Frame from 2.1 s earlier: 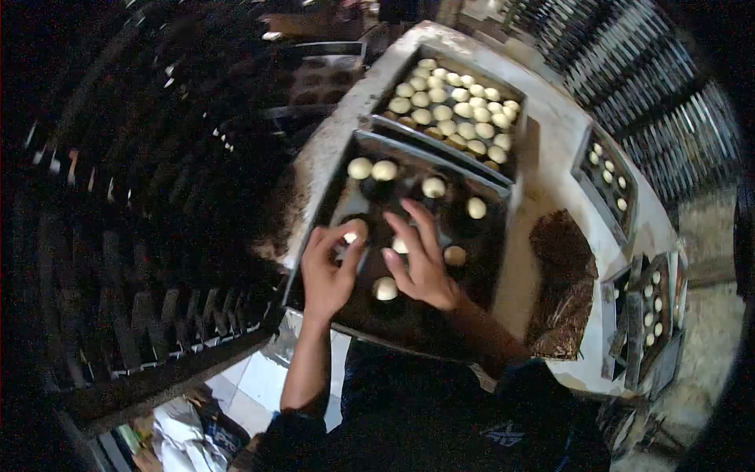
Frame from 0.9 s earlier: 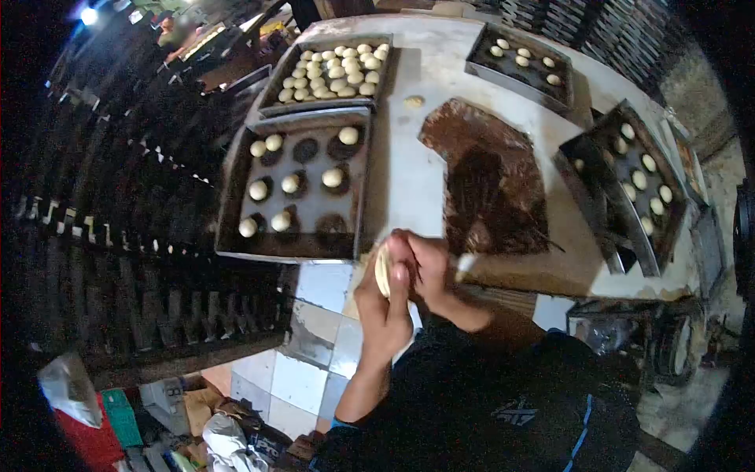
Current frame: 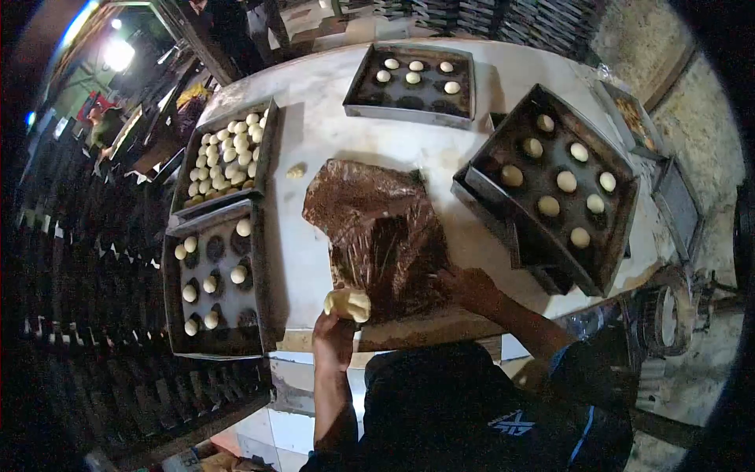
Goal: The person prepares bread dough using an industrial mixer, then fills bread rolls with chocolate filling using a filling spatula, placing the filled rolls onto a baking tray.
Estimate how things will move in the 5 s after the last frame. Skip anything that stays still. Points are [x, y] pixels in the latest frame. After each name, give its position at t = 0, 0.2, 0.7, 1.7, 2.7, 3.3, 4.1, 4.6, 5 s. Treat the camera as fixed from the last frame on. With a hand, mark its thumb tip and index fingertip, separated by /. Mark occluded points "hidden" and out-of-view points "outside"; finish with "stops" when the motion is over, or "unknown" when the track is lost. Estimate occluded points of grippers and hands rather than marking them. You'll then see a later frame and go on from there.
small metal filling spatula: [434, 275] [437, 221] [418, 271] [465, 289] stops
pale dough ball: [348, 304] [353, 290] [396, 269] [240, 455] [200, 351] [234, 320] stops
pale dough ball: [244, 227] [244, 227] [244, 227] [244, 227] [244, 227] [244, 227] [288, 289] [287, 370] [360, 364]
left hand: [332, 308]/[341, 287] [339, 293]/[347, 277] [375, 266]/[388, 256] [259, 451]/[235, 449] [211, 327]/[206, 334] [175, 336]/[168, 327] [260, 295]/[216, 255] [243, 393]/[237, 359] [346, 389]/[360, 384]
right hand: [456, 289]/[444, 271] [444, 239]/[438, 217] [439, 290]/[430, 272] [250, 468]/[234, 449] [209, 338]/[200, 325] [238, 337]/[226, 318] [259, 288]/[254, 267] [248, 383]/[245, 373] [331, 376]/[328, 365]

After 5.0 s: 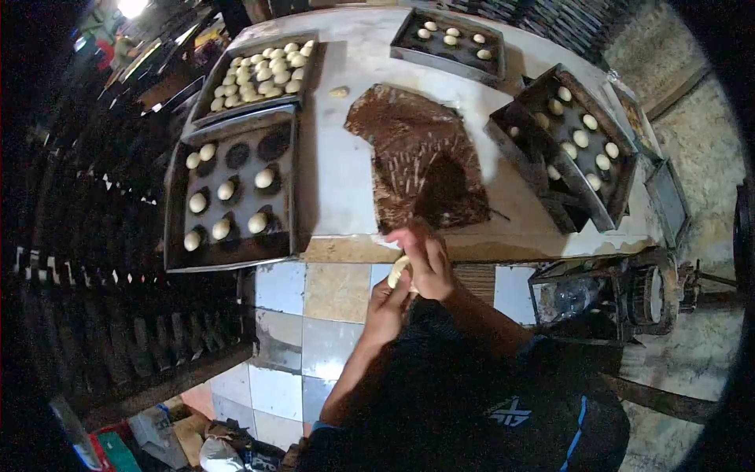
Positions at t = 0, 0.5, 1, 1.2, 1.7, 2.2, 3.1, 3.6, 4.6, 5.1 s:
small metal filling spatula: [497, 214] [476, 193] [442, 169] [447, 187] [494, 212] stops
pale dough ball: [399, 271] [393, 199] [404, 179] [436, 179] [385, 217] [298, 330] [207, 193] [201, 196] [234, 151] [234, 151]
pale dough ball: [208, 151] [208, 151] [208, 151] [208, 151] [208, 151] [208, 151] [208, 151] [208, 151] [240, 130] [278, 178]
left hand: [405, 276]/[414, 277] [391, 182]/[393, 176] [401, 165]/[405, 169] [429, 162]/[437, 161] [405, 230]/[386, 203] [301, 347]/[285, 329] [230, 151]/[214, 131] [217, 208]/[215, 195] [244, 138]/[234, 134] [291, 189]/[274, 170]
right hand: [411, 238]/[392, 241] [495, 200]/[483, 185] [464, 168]/[458, 170] [473, 190]/[464, 171] [397, 230]/[401, 208] [294, 341]/[291, 316] [233, 182]/[225, 171] [191, 187]/[188, 183] [275, 150]/[277, 144] [281, 170]/[274, 156]

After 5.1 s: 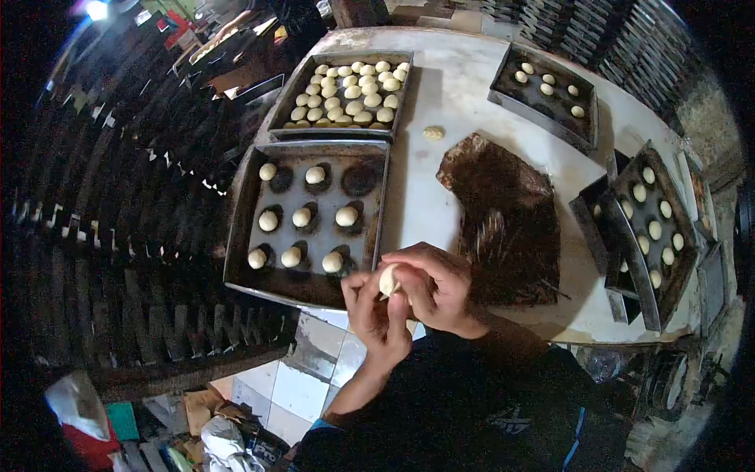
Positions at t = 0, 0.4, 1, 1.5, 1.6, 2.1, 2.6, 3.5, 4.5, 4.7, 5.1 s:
small metal filling spatula: [562, 296] [562, 296] [560, 283] [525, 241] [529, 249] [546, 278] [562, 295] stops
pale dough ball: [389, 281] [409, 351] [489, 297] [504, 255] [503, 255] [505, 279] [383, 419] [311, 278] [343, 169] [349, 171] [357, 175]
left hand: [402, 294]/[382, 261] [395, 351]/[411, 347] [484, 300]/[482, 280] [502, 255]/[498, 244] [498, 253]/[497, 249] [490, 276]/[498, 269] [381, 434]/[370, 384] [324, 292]/[296, 261] [268, 226]/[264, 208] [239, 208]/[238, 200] [282, 166]/[277, 176]
right hand: [395, 276]/[388, 255] [431, 325]/[418, 312] [560, 298]/[562, 280] [544, 247]/[536, 244] [554, 256]/[547, 260] [551, 297]/[552, 277] [408, 423]/[406, 416] [349, 294]/[332, 272] [332, 175]/[339, 166] [337, 197]/[339, 164] [313, 197]/[318, 178]

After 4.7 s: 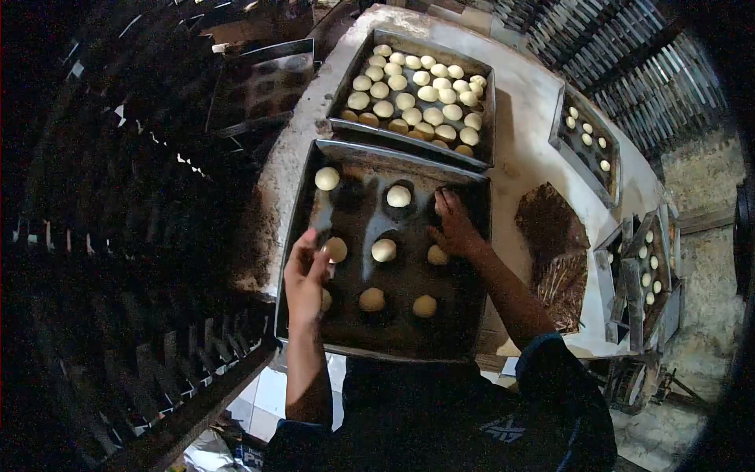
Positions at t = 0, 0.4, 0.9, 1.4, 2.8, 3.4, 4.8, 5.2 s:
small metal filling spatula: [581, 323] [581, 323] [581, 323] [581, 323] [571, 299] [576, 289] [539, 330] [576, 313]
pale dough ball: [327, 178] [329, 171] [581, 296] [541, 394] [565, 331] [532, 384] [539, 360] [588, 322]
left hand: [335, 251]/[323, 234] [340, 170]/[325, 178] [575, 306]/[569, 276] [559, 397]/[547, 381] [565, 336]/[559, 325] [534, 393]/[521, 372] [540, 368]/[529, 351] [585, 324]/[582, 314]
right hand: [426, 229]/[437, 192] [471, 260]/[473, 234] [575, 311]/[577, 281] [542, 373]/[530, 376] [577, 324]/[575, 317] [566, 329]/[563, 326] [559, 334]/[555, 337] [599, 325]/[592, 331]

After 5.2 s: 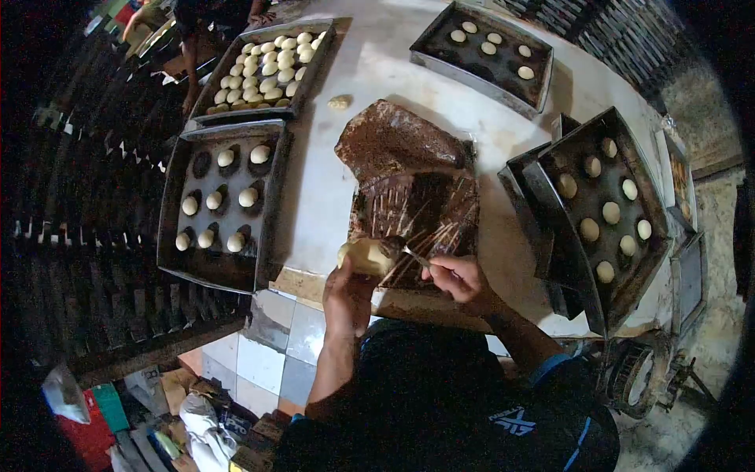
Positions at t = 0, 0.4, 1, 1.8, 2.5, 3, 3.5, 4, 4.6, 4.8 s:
small metal filling spatula: [410, 253] [414, 254] [484, 279] stops
pale dough ball: [260, 155] [260, 155] [260, 155] [260, 155] [260, 155] [260, 155] [260, 155] [260, 155] [260, 156] [267, 141]
pale dough ball: [366, 256] [380, 258] [307, 320] [204, 390] [153, 244] [128, 235] [147, 210] [186, 168] [175, 162] [166, 158]
left hand: [345, 256]/[362, 245] [360, 259]/[374, 250] [305, 332]/[299, 301] [231, 386]/[201, 377] [153, 252]/[176, 240] [136, 228]/[136, 211] [165, 228]/[166, 215] [127, 237]/[124, 232] [161, 233]/[159, 218] [153, 240]/[149, 223]
right hand: [430, 270]/[426, 281] [439, 276]/[440, 267] [335, 316]/[332, 308] [215, 406]/[204, 390] [164, 239]/[162, 221] [136, 232]/[134, 226] [144, 205]/[146, 200] [185, 183]/[182, 162] [254, 249]/[271, 234] [278, 257]/[294, 235]

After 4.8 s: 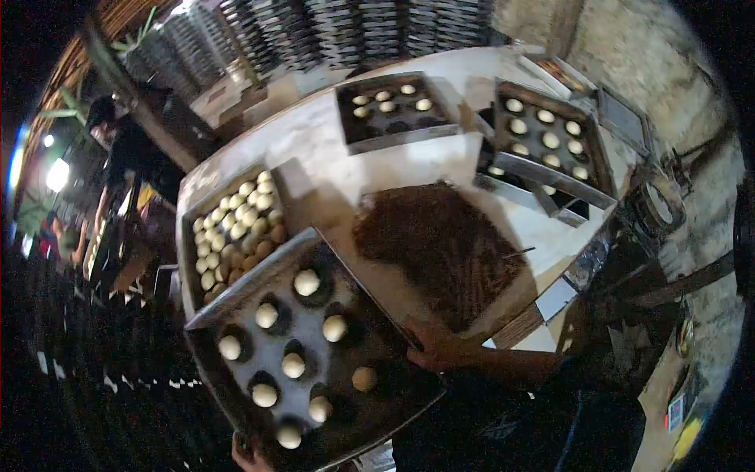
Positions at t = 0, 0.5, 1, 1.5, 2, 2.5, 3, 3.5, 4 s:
dark metal baking tray: [307, 360] [532, 158] [559, 137] [559, 137] [563, 136] [560, 138] [571, 129] stops
pale dough ball: [365, 379] [584, 167] [598, 147] [600, 143] [602, 139] [597, 145] [598, 151] [597, 149] [603, 145]
pale dough ball: [267, 315] [500, 99] [537, 98] [538, 98] [538, 98] [538, 99] [551, 95] stops
pale dough ball: [307, 282] [531, 94] [558, 96] [561, 95] [561, 95] [561, 95] [570, 93] stops
pale dough ball: [230, 347] [476, 107] [516, 100] [520, 102] [519, 101] [523, 101] [543, 94] stops
left hand: [255, 440]/[236, 428] [503, 200]/[481, 175] [554, 150]/[547, 136] [547, 153]/[534, 139] [546, 151]/[534, 138] [549, 151]/[536, 139] [574, 139]/[565, 117] [602, 163]/[585, 152] [602, 164]/[587, 142]
right hand: [409, 350]/[405, 326] [612, 154]/[612, 142] [614, 135]/[617, 128] [585, 136]/[564, 119] [591, 154]/[579, 142] [608, 161]/[589, 148] [625, 156]/[608, 144] [587, 126]/[574, 110] [612, 143]/[602, 139]

